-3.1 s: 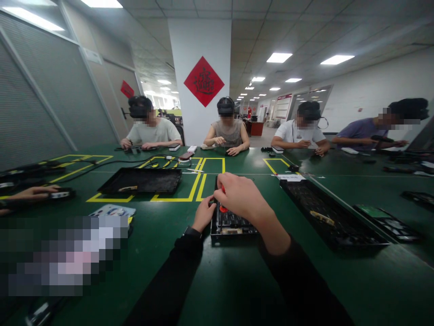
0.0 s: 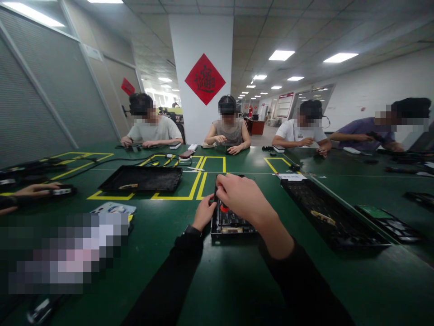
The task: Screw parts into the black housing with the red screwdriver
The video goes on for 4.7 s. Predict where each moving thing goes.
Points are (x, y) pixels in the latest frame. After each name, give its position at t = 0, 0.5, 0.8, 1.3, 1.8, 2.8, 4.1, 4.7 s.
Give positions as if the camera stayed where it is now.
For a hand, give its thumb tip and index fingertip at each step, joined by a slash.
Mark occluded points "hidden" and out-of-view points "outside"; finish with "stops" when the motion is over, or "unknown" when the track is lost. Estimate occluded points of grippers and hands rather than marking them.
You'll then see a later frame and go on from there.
right hand: (219, 189)/(221, 187) (219, 194)/(222, 190) (219, 191)/(221, 186) (223, 188)/(223, 186) (217, 195)/(218, 190) (222, 193)/(221, 185) (221, 208)/(223, 195) (224, 209)/(222, 203)

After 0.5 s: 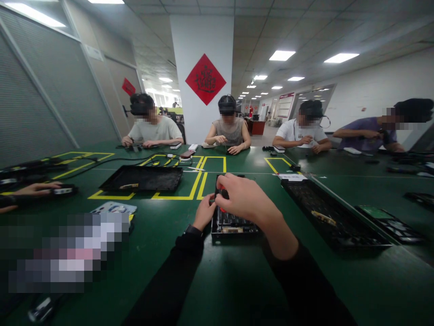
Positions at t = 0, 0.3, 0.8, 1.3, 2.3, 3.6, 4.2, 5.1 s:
right hand: (220, 193)/(223, 190) (219, 191)/(221, 186) (223, 188)/(224, 186) (218, 194)/(219, 190) (222, 193)/(222, 185) (222, 208)/(223, 195) (224, 209)/(222, 203) (222, 210)/(219, 207)

